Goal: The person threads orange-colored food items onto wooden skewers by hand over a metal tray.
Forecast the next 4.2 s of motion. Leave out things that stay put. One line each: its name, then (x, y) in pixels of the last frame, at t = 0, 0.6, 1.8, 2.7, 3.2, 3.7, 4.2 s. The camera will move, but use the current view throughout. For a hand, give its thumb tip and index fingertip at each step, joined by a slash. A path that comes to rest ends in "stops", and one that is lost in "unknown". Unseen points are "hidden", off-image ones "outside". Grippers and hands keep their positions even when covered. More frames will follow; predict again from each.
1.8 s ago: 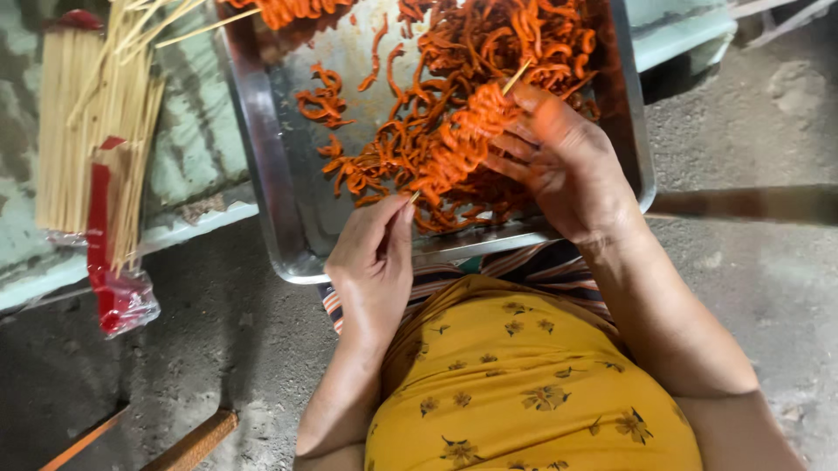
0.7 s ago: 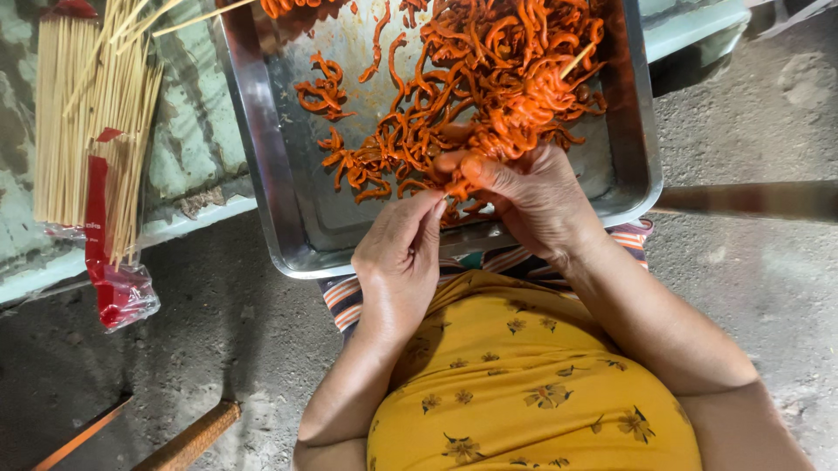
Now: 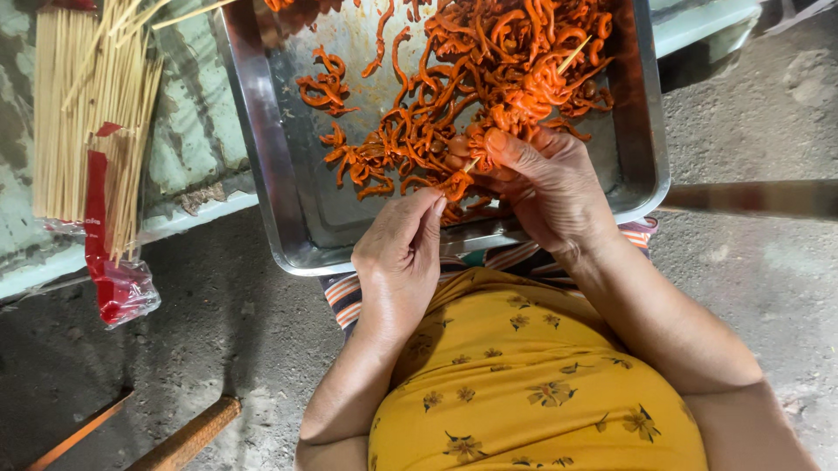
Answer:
wooden skewer with orange food: (513, 119) (517, 114) (513, 124) (502, 134) (476, 131) (485, 125) (491, 126)
left hand: (441, 203)/(434, 193) (446, 201)/(438, 191) (439, 207)/(432, 198) (440, 208)/(432, 199) (424, 205)/(418, 196) stops
right hand: (504, 140)/(489, 117) (489, 157)/(474, 118) (539, 131)/(489, 101) (521, 118)/(501, 110) (532, 128)/(520, 118) (512, 152)/(530, 123) (499, 160)/(505, 144)

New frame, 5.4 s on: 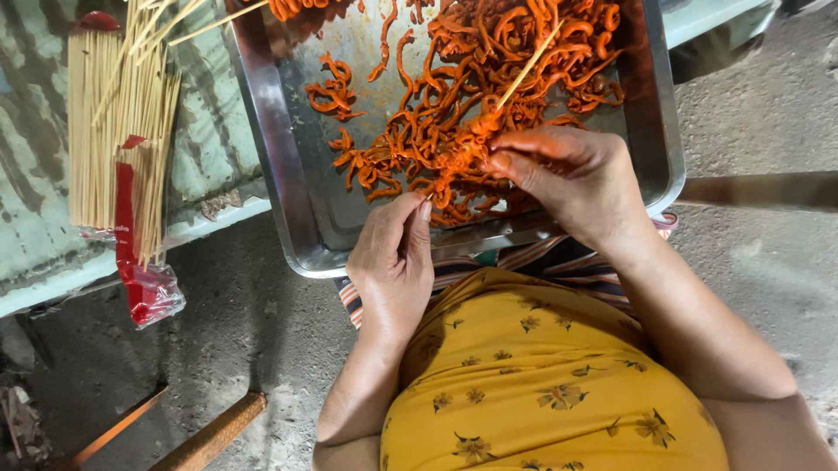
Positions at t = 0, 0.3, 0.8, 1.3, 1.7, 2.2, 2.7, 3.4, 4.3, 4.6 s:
wooden skewer with orange food: (486, 127) (495, 127) (503, 128) (460, 120) (459, 121) (457, 121) (481, 142) (492, 155) (502, 150) (498, 147)
short orange food strand: hidden hidden hidden hidden (532, 139) (501, 154) (538, 110) (568, 88) (520, 131) (510, 135)
left hand: (426, 205)/(417, 199) (432, 208)/(423, 202) (442, 212)/(434, 203) (415, 202)/(414, 193) (409, 208)/(412, 194) (414, 208)/(427, 200) (425, 217)/(421, 202) (426, 222)/(418, 214) (432, 221)/(426, 211) (432, 214)/(424, 204)
right hand: (504, 167)/(498, 142) (497, 176)/(507, 153) (515, 166)/(516, 162) (530, 150)/(514, 123) (536, 130)/(520, 119) (522, 152)/(502, 131) (571, 110)/(551, 92) (599, 87)/(595, 78) (543, 133)/(543, 119) (552, 136)/(536, 94)

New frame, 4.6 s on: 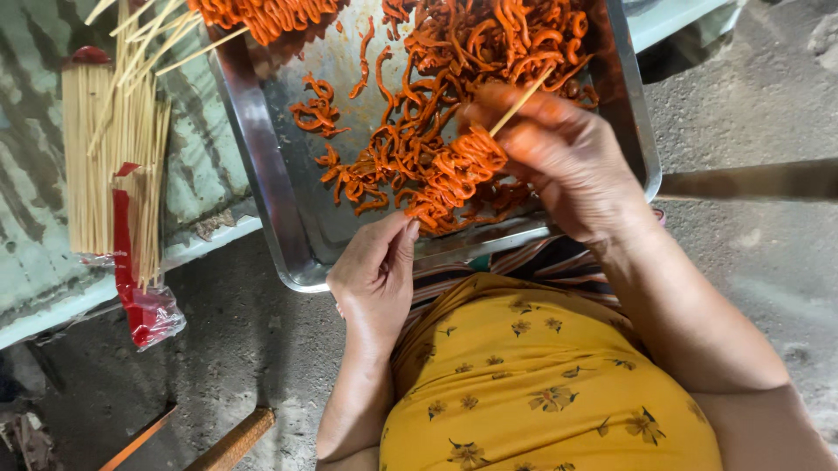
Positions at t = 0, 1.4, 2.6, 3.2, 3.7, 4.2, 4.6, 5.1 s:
wooden skewer with orange food: (473, 154) (438, 133) (381, 133) (378, 128) (377, 133) (380, 143) (372, 146) (373, 133)
left hand: (413, 223)/(404, 214) (402, 222)/(417, 213) (348, 209)/(337, 201) (345, 207)/(337, 197) (345, 209)/(337, 202) (348, 219)/(342, 209) (342, 217)/(336, 208) (348, 206)/(339, 197)
right hand: (521, 141)/(504, 101) (492, 178)/(479, 147) (565, 127)/(559, 93) (537, 99)/(518, 84) (461, 202)/(444, 166) (466, 68)/(450, 55) (472, 99)/(483, 78) (520, 55)/(485, 62)

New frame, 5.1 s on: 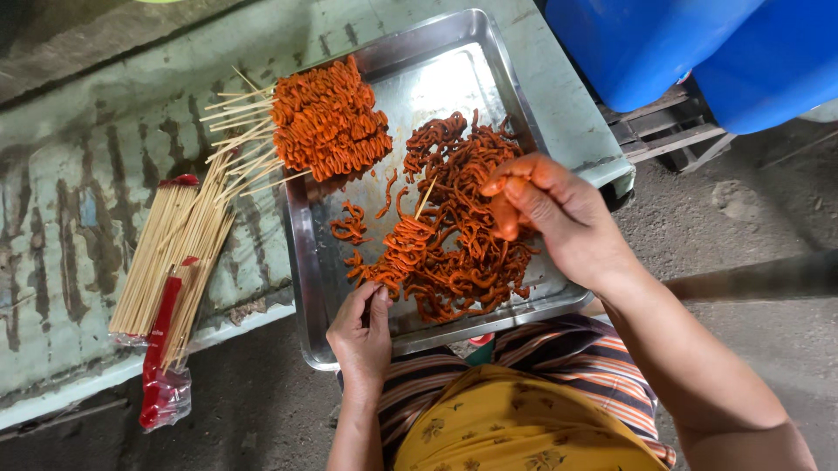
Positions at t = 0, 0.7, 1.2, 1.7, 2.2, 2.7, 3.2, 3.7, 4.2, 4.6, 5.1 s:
wooden skewer with orange food: (409, 237) (406, 237) (408, 240) (406, 239) (407, 241) (412, 242) (451, 254) stops
long orange food strand: hidden hidden hidden hidden (502, 231) (499, 223) (505, 196) (506, 205) (505, 209) (503, 211) (495, 218)
left hand: (384, 290)/(377, 282) (383, 291)/(377, 282) (385, 294)/(381, 284) (385, 293)/(381, 283) (385, 294)/(380, 282) (386, 293)/(382, 284) (409, 307)/(403, 296) (414, 308)/(409, 299) (409, 310)/(403, 302) (409, 309)/(405, 299) (414, 306)/(407, 293)
right hand: (514, 187)/(493, 191) (469, 230)/(449, 202) (503, 245)/(488, 237) (503, 243)/(503, 229) (518, 249)/(508, 226) (510, 231)/(501, 214) (517, 186)/(508, 176) (514, 195)/(507, 187) (513, 200)/(506, 196) (514, 202)/(503, 202) (506, 209)/(499, 206)

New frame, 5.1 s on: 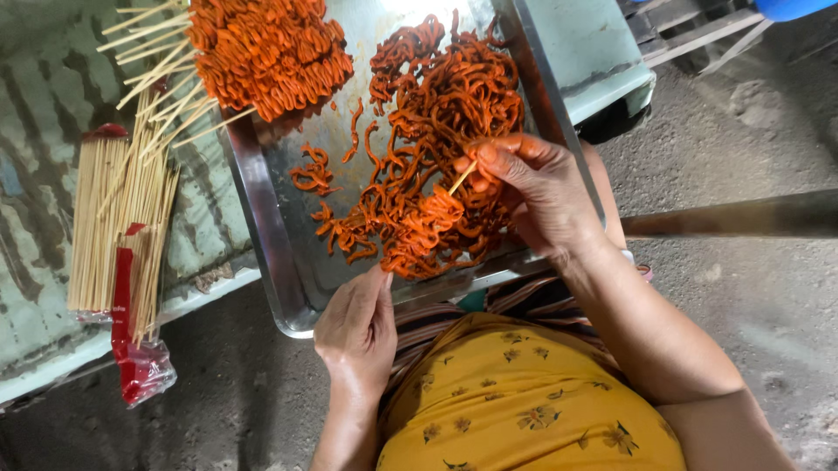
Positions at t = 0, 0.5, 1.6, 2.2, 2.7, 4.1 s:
wooden skewer with orange food: (433, 215) (393, 207) (428, 215) stops
long orange food strand: (479, 165) (448, 153) (481, 159) (479, 155) (484, 160) (479, 171)
left hand: (390, 276)/(381, 264) (356, 274)/(347, 264) (380, 274)/(370, 261) (379, 275)/(369, 261) (378, 273)/(371, 261) (375, 280)/(370, 267)
right hand: (493, 154)/(484, 148) (491, 181)/(489, 164) (508, 148)/(503, 135) (507, 154)/(493, 119) (511, 145)/(504, 136) (492, 171)/(487, 151)

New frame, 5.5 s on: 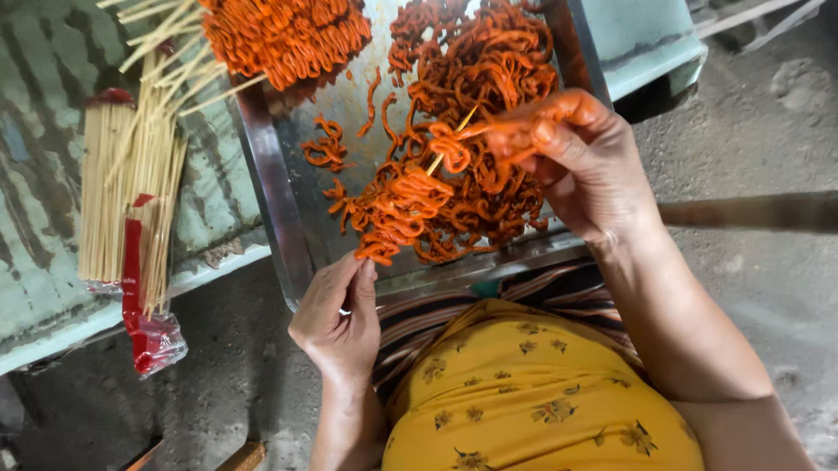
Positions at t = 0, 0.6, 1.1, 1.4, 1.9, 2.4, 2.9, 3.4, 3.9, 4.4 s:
wooden skewer with orange food: (415, 192) (444, 200) (449, 203) (448, 200) (447, 202) (449, 203) (450, 203) (449, 201) (420, 192) (445, 197)
long orange food strand: (457, 144) (492, 149) (497, 153) (495, 153) (492, 157) (495, 154) (496, 155) (495, 160) (463, 142) (492, 155)
left hand: (368, 264)/(357, 253) (390, 267)/(380, 254) (388, 276)/(378, 263) (389, 271)/(377, 259) (387, 280)/(375, 266) (391, 276)/(380, 265) (389, 275)/(378, 263) (388, 269)/(378, 253) (374, 269)/(362, 256) (386, 267)/(376, 258)
right hand: (548, 129)/(542, 114) (531, 124)/(523, 110) (537, 122)/(527, 114) (539, 119)/(529, 111) (533, 129)/(527, 119) (539, 124)/(527, 106) (535, 135)/(541, 112) (528, 144)/(528, 130) (493, 185)/(491, 158) (542, 129)/(544, 115)

